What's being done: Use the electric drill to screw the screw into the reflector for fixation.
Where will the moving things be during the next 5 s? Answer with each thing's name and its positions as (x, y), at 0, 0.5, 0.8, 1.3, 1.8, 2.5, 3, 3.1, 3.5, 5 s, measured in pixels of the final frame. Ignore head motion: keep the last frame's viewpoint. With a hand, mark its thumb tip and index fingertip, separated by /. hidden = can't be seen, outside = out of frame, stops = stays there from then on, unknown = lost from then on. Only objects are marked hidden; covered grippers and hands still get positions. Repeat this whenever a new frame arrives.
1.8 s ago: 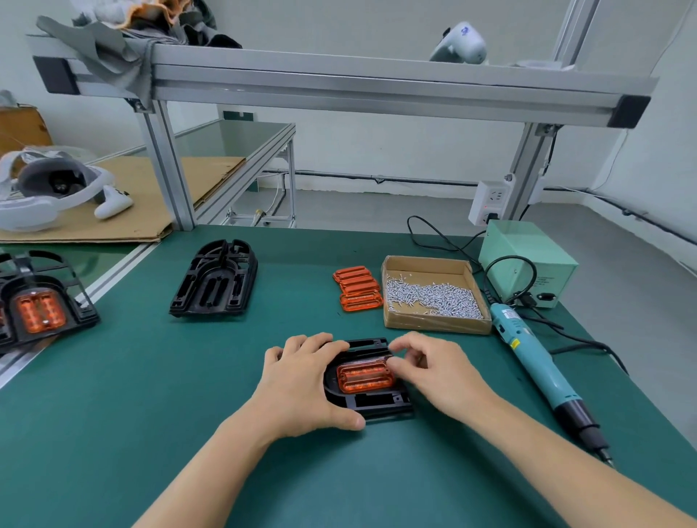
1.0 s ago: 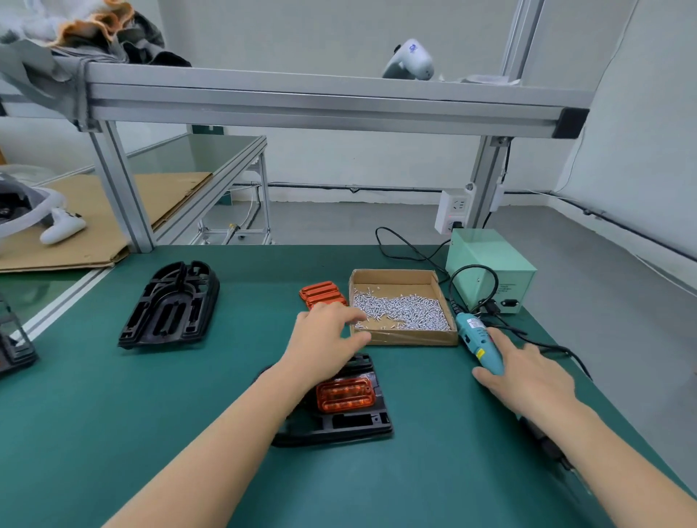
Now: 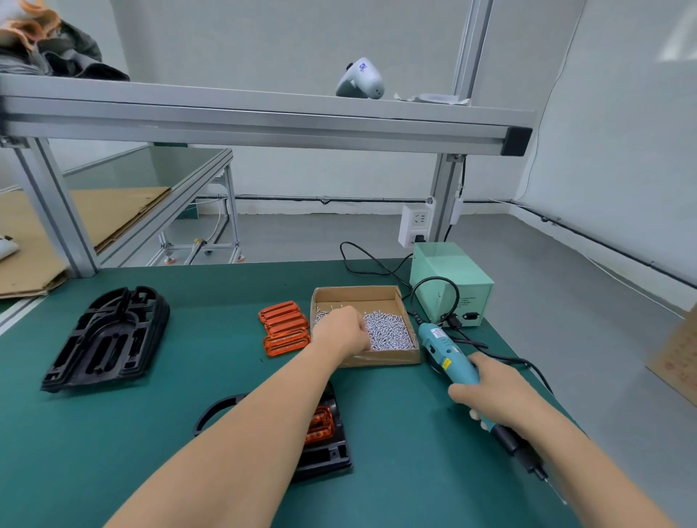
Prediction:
teal electric screwdriver: (474, 389) (454, 346) (467, 333) (479, 323) (439, 323) (441, 304) (417, 309) (416, 309) (416, 311) (405, 314)
small silver screw: hidden hidden hidden (342, 322) (330, 345) (324, 392) (315, 394) (316, 394) (316, 394) (313, 388)
left hand: (356, 343)/(362, 350) (356, 335)/(359, 345) (358, 323)/(363, 331) (343, 328)/(344, 318) (327, 346)/(333, 352) (320, 401)/(330, 396) (313, 404)/(324, 396) (315, 403)/(324, 395) (316, 398)/(323, 400) (304, 390)/(315, 396)
right hand: (452, 391)/(460, 377) (425, 360)/(422, 341) (427, 342)/(431, 321) (432, 313)/(449, 298) (407, 305)/(417, 294) (418, 281)/(437, 283) (402, 284)/(420, 281) (402, 283)/(420, 282) (400, 287)/(415, 282) (393, 297)/(405, 288)

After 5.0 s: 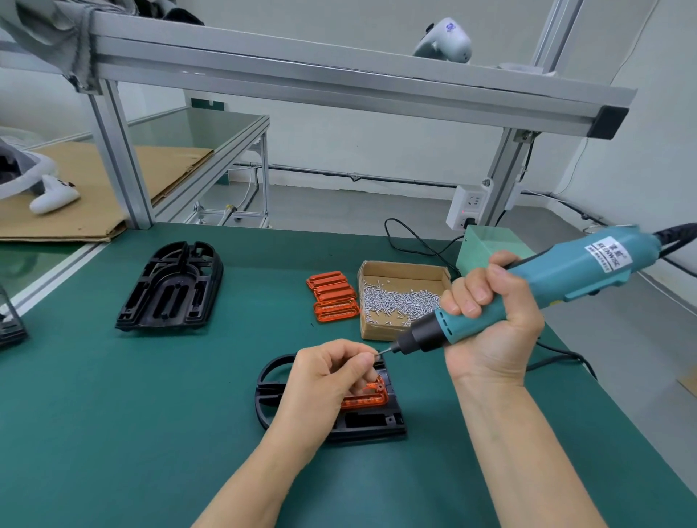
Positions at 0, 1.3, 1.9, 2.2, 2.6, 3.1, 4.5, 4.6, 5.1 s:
teal electric screwdriver: (528, 286) (519, 278) (467, 277) (454, 277) (409, 273) (434, 276) (426, 277) (464, 233) (544, 306)
small silver screw: (378, 355) (375, 353) (385, 381) (382, 382) (376, 384) (378, 386) hidden hidden hidden
left hand: (367, 356)/(380, 363) (373, 359)/(374, 331) (377, 433)/(391, 394) (376, 429)/(392, 394) (377, 427)/(391, 393) (380, 429)/(382, 373) (380, 429)/(379, 377) (379, 427)/(380, 378) (390, 398)/(387, 371)
right hand: (478, 273)/(494, 264) (469, 270)/(481, 256) (416, 288)/(422, 272) (403, 291)/(408, 275) (367, 298)/(364, 280) (384, 293)/(398, 274) (382, 301)/(381, 277) (411, 263)/(406, 236) (490, 285)/(511, 281)

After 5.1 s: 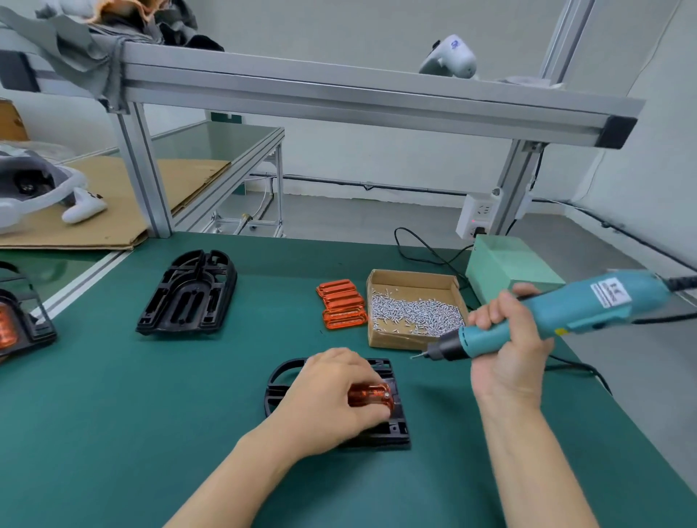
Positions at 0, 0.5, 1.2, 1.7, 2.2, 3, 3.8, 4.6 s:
teal electric screwdriver: (548, 316) (535, 328) (529, 329) (527, 330) (527, 329) (523, 332) (526, 330) (516, 293)
small silver screw: hidden hidden hidden hidden hidden hidden (398, 303) (348, 347)
left hand: (394, 405)/(392, 378) (396, 314)/(403, 316) (391, 319)/(393, 325) (396, 320)/(399, 326) (397, 318)/(392, 324) (406, 325)/(408, 326) (389, 306)/(399, 303) (347, 349)/(352, 346)
right hand: (494, 294)/(514, 291) (489, 308)/(507, 303) (484, 311)/(502, 304) (484, 312)/(500, 306) (482, 312)/(499, 305) (480, 313)/(496, 309) (482, 312)/(499, 308) (462, 274)/(485, 266)

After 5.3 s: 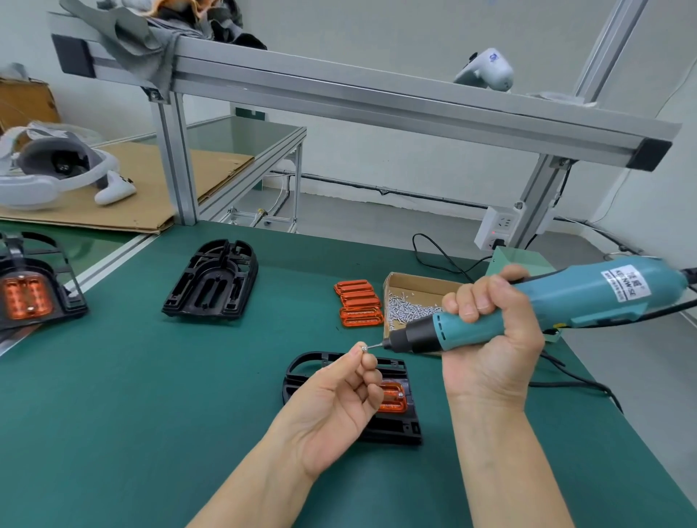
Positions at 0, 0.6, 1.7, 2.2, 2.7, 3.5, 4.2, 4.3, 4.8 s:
teal electric screwdriver: (537, 305) (529, 307) (413, 287) (373, 279) (333, 286) (343, 294) (466, 266) (483, 277) (574, 351)
small silver screw: (365, 348) (365, 356) (352, 391) (346, 391) (346, 394) hidden hidden hidden hidden
left hand: (369, 349)/(370, 351) (362, 353)/(370, 360) (360, 432)/(337, 331) (359, 434)/(332, 330) (358, 434)/(333, 334) stops
right hand: (479, 282)/(504, 274) (472, 291)/(494, 280) (378, 295)/(386, 281) (347, 299)/(350, 286) (313, 316)/(310, 303) (320, 325)/(322, 310) (421, 271)/(431, 254) (437, 272)/(451, 264) (544, 302)/(543, 325)

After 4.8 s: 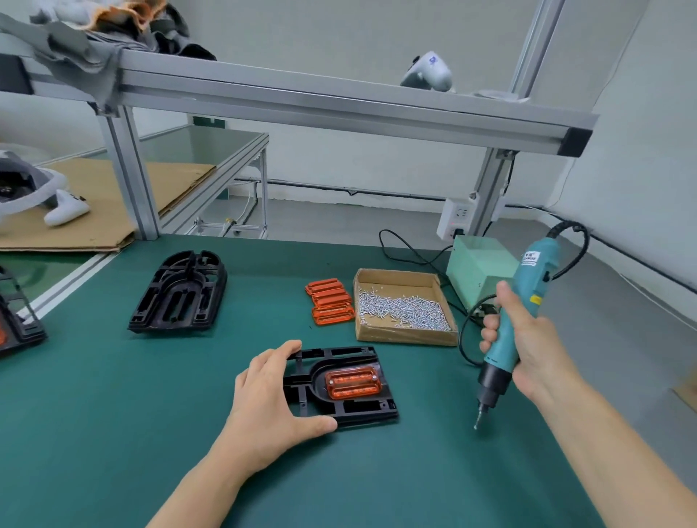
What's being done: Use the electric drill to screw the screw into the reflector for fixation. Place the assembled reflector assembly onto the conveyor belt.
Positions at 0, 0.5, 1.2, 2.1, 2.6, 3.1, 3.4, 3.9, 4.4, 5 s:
teal electric screwdriver: (517, 321) (541, 372) (526, 390) (522, 392) (507, 379) (507, 379) (507, 379) hidden hidden hidden
black plastic base: (333, 388) (334, 386) (333, 386) (336, 386) (334, 386) (335, 387) (328, 384) (232, 341) (40, 367) outside
orange reflector: (353, 382) (354, 381) (354, 382) (357, 382) (354, 381) (355, 381) (346, 379) (248, 348) (48, 382) outside
left hand: (335, 423)/(301, 336) (335, 423)/(300, 337) (337, 425)/(303, 338) (342, 422)/(304, 329) (331, 430)/(296, 330) (326, 420)/(285, 329) (311, 416)/(270, 326) (179, 362)/(151, 335) outside outside
right hand: (494, 282)/(496, 302) (500, 355)/(519, 357) (494, 370)/(516, 373) (481, 361)/(517, 373) (451, 314)/(460, 298) (337, 352)/(320, 331) (328, 349)/(313, 332) (247, 317)/(241, 298) (61, 338)/(63, 310) outside

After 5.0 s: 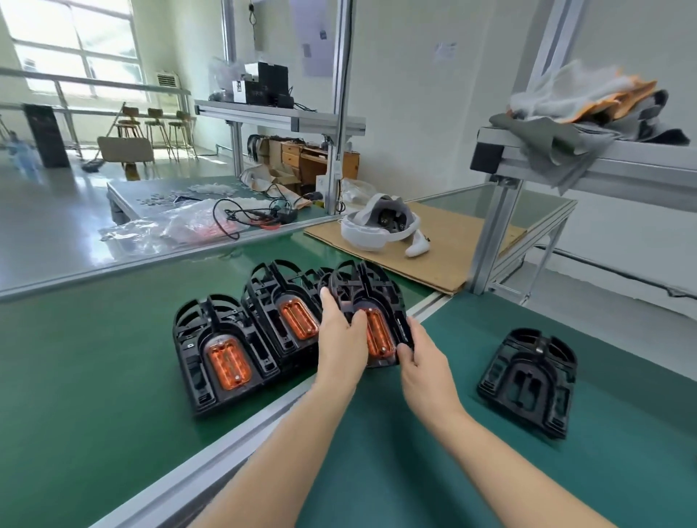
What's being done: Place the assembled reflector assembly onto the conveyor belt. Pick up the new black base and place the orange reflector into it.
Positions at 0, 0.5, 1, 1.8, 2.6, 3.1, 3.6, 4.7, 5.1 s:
black plastic base: (368, 316) (362, 289) (357, 295) (363, 299) stops
orange reflector: (376, 333) (369, 300) (361, 302) (368, 309) stops
black plastic base: (529, 381) (529, 381) (529, 381) (529, 381) (529, 381) (529, 381) (532, 378) (561, 396) (548, 403)
black base with orange reflector: (384, 321) (384, 321) (388, 323) (420, 341) (417, 343) (410, 347) stops
black base with orange reflector: (290, 310) (290, 310) (283, 311) (319, 358) (309, 351) stops
left hand: (357, 308)/(319, 280) (352, 285)/(321, 258) (351, 290)/(326, 266) (365, 298)/(347, 271) (391, 298)/(387, 281) (472, 344)/(469, 326) (495, 377)/(495, 350) (552, 395)/(543, 354) (507, 403)/(486, 370)
right hand: (402, 341)/(404, 310) (391, 307)/(386, 303) (381, 297)/(383, 279) (379, 314)/(388, 285) (411, 331)/(405, 307) (553, 413)/(570, 377) (563, 423)/(575, 396) (590, 444)/(610, 433) (610, 459)/(606, 428)

